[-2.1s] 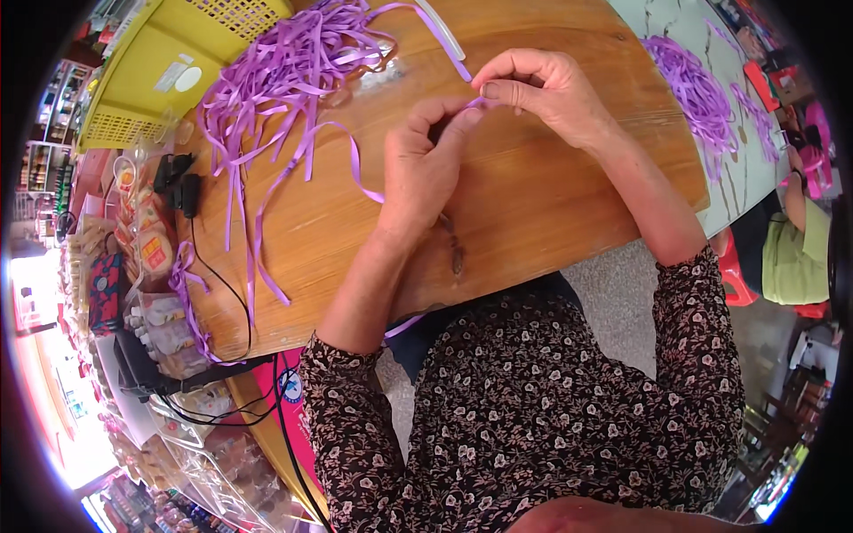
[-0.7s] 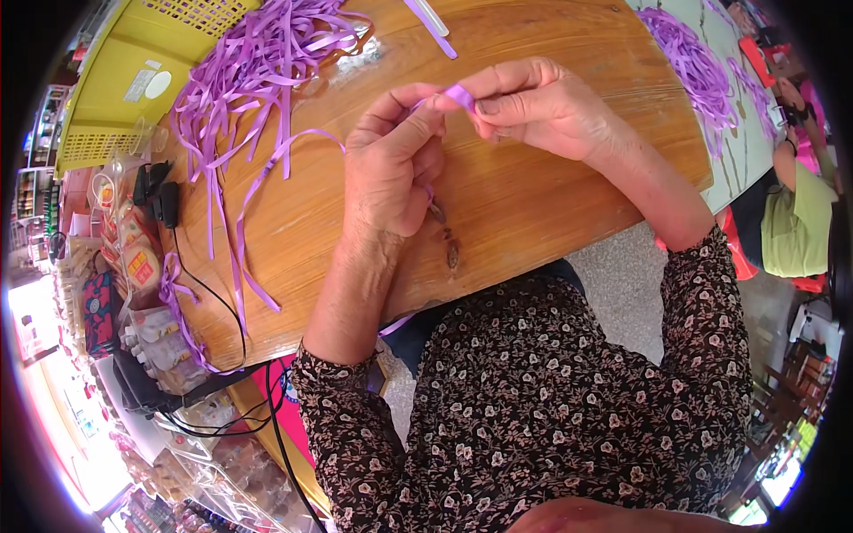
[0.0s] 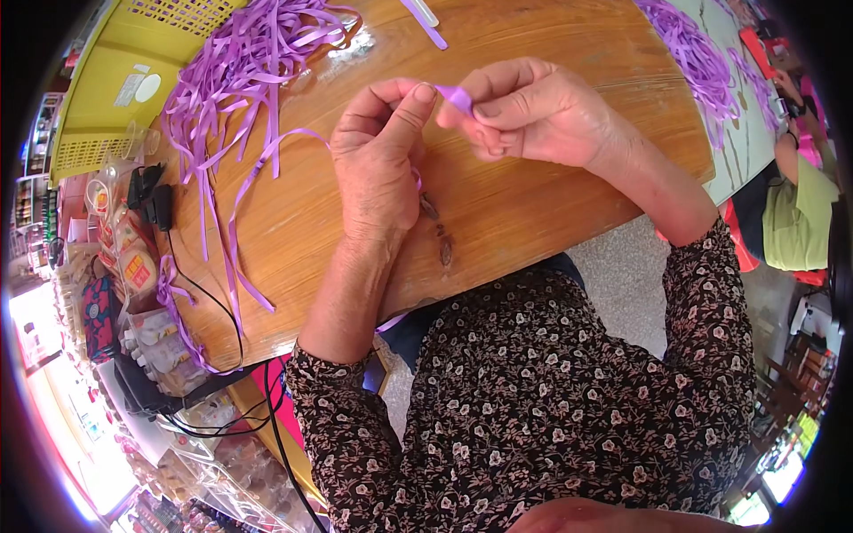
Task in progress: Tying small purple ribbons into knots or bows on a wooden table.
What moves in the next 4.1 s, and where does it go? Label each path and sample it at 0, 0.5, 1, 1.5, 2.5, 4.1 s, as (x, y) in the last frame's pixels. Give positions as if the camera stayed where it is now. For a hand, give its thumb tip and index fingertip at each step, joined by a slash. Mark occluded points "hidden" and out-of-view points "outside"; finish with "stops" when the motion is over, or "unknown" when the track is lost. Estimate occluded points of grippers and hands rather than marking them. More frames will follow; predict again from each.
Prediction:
purple ribbon strand: (320, 136) (332, 153) (332, 155) (327, 160) (331, 160) (337, 157)
left hand: (422, 91)/(417, 89) (441, 101)/(440, 90) (440, 103)/(442, 97) (427, 99)/(437, 94) (463, 118)/(463, 113) (456, 119)/(463, 117)
right hand: (487, 107)/(437, 109) (459, 102)/(425, 78) (454, 115)/(440, 92) (461, 104)/(441, 87) (481, 84)/(465, 65) (488, 97)/(484, 101)

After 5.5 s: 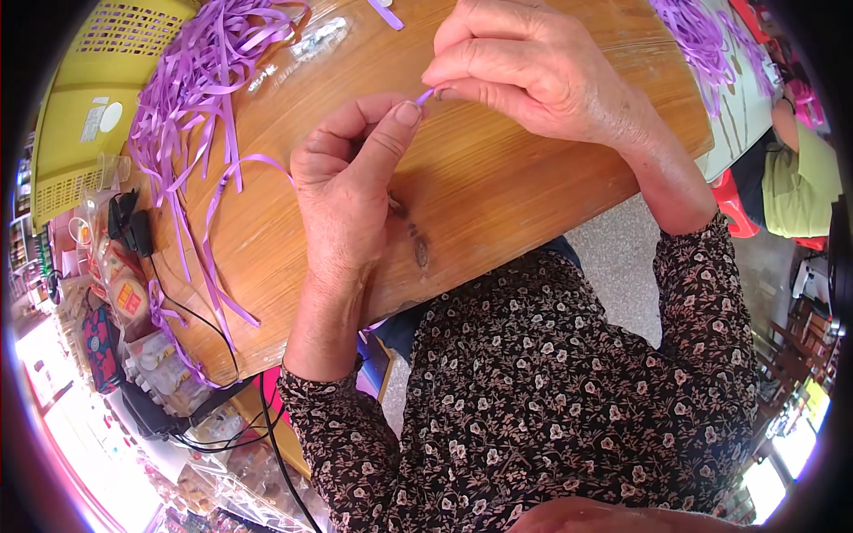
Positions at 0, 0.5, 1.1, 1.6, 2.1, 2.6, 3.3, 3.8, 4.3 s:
purple ribbon strand: (277, 165) (266, 160) (266, 159) (270, 188) (323, 168) (305, 129) (313, 152) (219, 151) (226, 158)
left hand: (404, 105)/(414, 104) (392, 110)/(396, 103) (399, 110)/(407, 108) (372, 101)/(365, 80) (231, 175)/(226, 168) (230, 180)/(234, 171) (243, 126)/(253, 126) (327, 113)/(309, 88) (393, 93)/(398, 97)
right hand: (455, 67)/(447, 62) (468, 52)/(450, 26) (461, 88)/(439, 73) (478, 21)/(467, 11) outside (417, 158)/(396, 140) (392, 110)/(377, 116) (404, 88)/(391, 83) (432, 74)/(408, 65)

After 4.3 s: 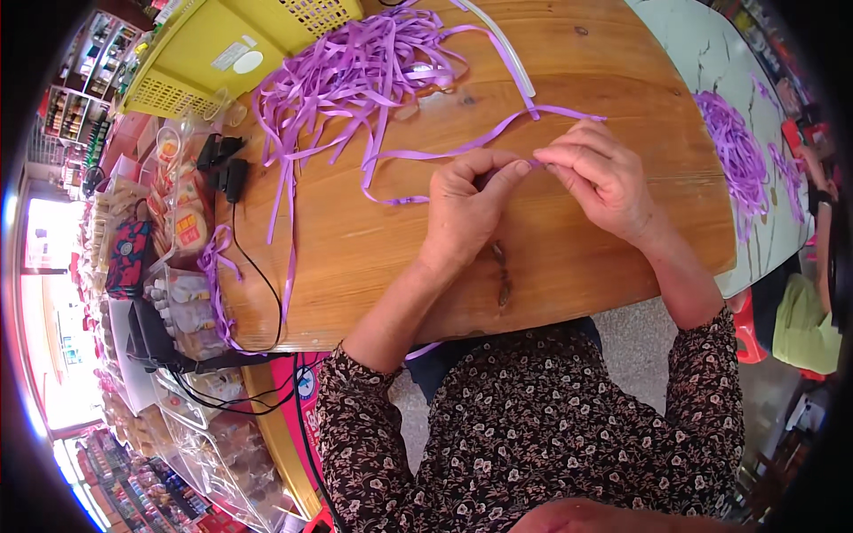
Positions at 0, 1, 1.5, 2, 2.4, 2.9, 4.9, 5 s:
purple ribbon strand: (380, 156) (407, 154) (411, 157) (415, 157) (422, 155) (424, 155) (445, 155) (446, 155)
left hand: (525, 166)/(525, 171) (521, 169)/(520, 155) (525, 168)/(526, 158) (525, 169)/(524, 166) (517, 172)/(521, 164) (515, 173)/(517, 170) (526, 185)/(523, 169) (524, 185)/(523, 169)
right hand: (557, 164)/(546, 152) (572, 170)/(548, 151) (540, 168)/(525, 147) (537, 173)/(533, 159) (533, 177)/(523, 158) (543, 184)/(526, 162) (544, 173)/(545, 172) (543, 172)/(543, 171)

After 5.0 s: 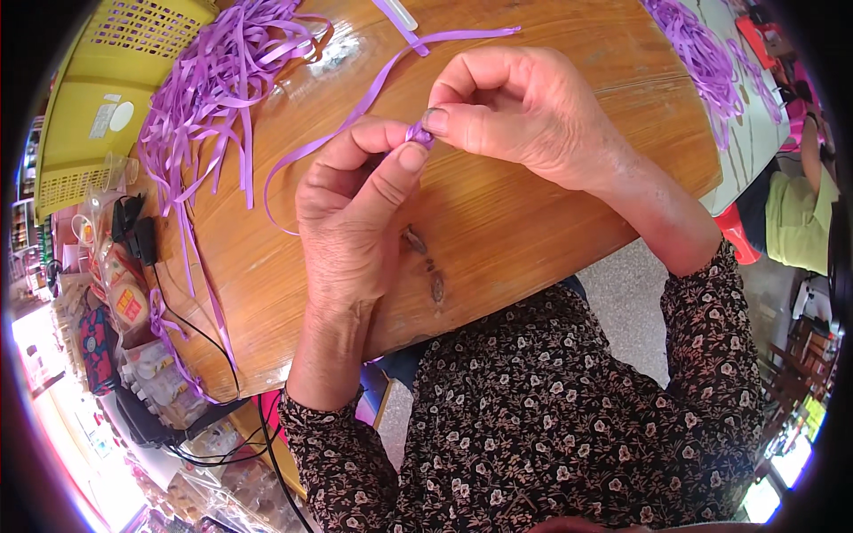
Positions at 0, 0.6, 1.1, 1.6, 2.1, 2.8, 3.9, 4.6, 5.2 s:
purple ribbon strand: (291, 156) (286, 164) (291, 168) (279, 170) (278, 168) (275, 169) (262, 172) (283, 158) (302, 186)
left hand: (413, 154)/(406, 132) (389, 148)/(399, 133) (403, 142)/(418, 128) (401, 138)/(406, 122) (405, 148)/(407, 136) (394, 147)/(391, 135) (395, 151)/(390, 125) (340, 214)/(327, 197) (317, 225)/(311, 218)
right hand: (434, 129)/(436, 125) (431, 137)/(416, 109) (458, 132)/(446, 121) (455, 126)/(450, 116) (447, 127)/(430, 103) (463, 128)/(451, 108) (465, 97)/(458, 81) (387, 190)/(354, 179) (357, 220)/(330, 211)

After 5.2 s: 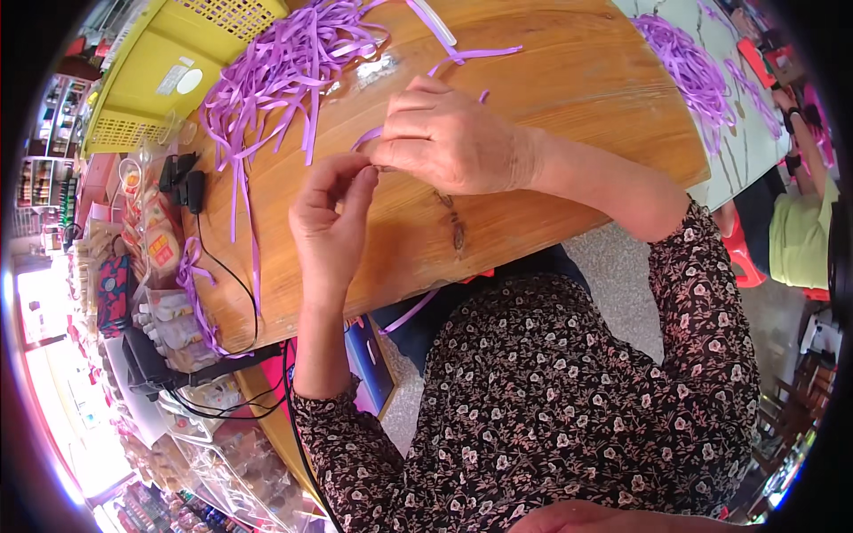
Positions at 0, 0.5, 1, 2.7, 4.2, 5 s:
purple ribbon strand: (367, 137) (467, 51) (610, 47) (474, 61) (489, 112) (460, 117)
left hand: (372, 171)/(368, 164) (300, 172)/(296, 170) (300, 180)/(297, 175) (298, 175)/(298, 168) (428, 95)/(434, 67) (454, 104)/(448, 84)
right hand: (405, 168)/(386, 157) (641, 12)/(642, 5) (690, 33)/(685, 22) unknown

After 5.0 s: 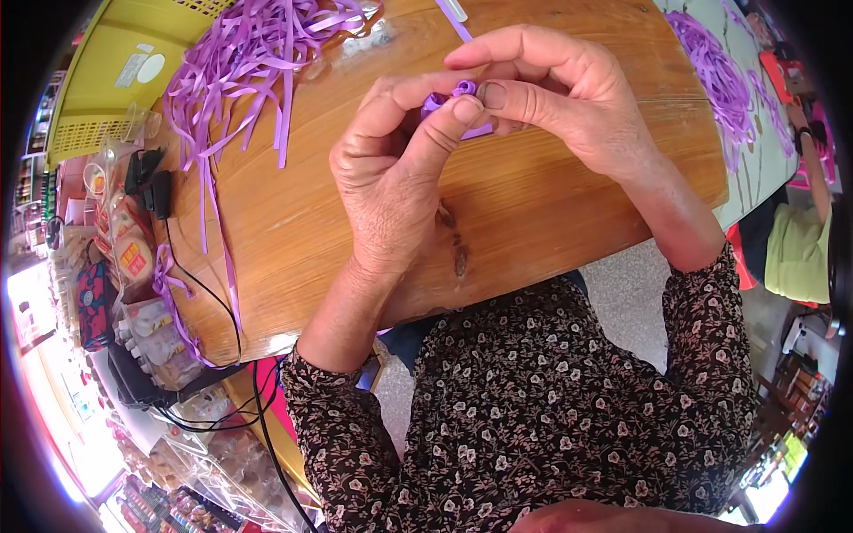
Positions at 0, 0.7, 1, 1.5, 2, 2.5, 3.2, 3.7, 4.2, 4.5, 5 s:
purple ribbon strand: (477, 129) (505, 126) (519, 154) (556, 166) (550, 169) (556, 173) (489, 124) (472, 108) (437, 167) (434, 164) (433, 237)
left hand: (469, 110)/(463, 81) (481, 122)/(466, 110) (478, 125)/(463, 111) (469, 126)/(457, 112) (453, 124)/(446, 109) (467, 131)/(456, 84) (459, 124)/(461, 83) (469, 122)/(470, 84) (391, 101)/(413, 70) (373, 94)/(406, 68) (351, 90)/(360, 60)
right hand: (487, 95)/(453, 58) (506, 122)/(504, 111) (505, 105)/(496, 91) (487, 128)/(467, 113) (490, 125)/(470, 127) (497, 117)/(473, 113) (505, 133)/(488, 96) (510, 120)/(508, 104) (444, 142)/(443, 120) (416, 138)/(412, 123) (466, 103)/(436, 82)

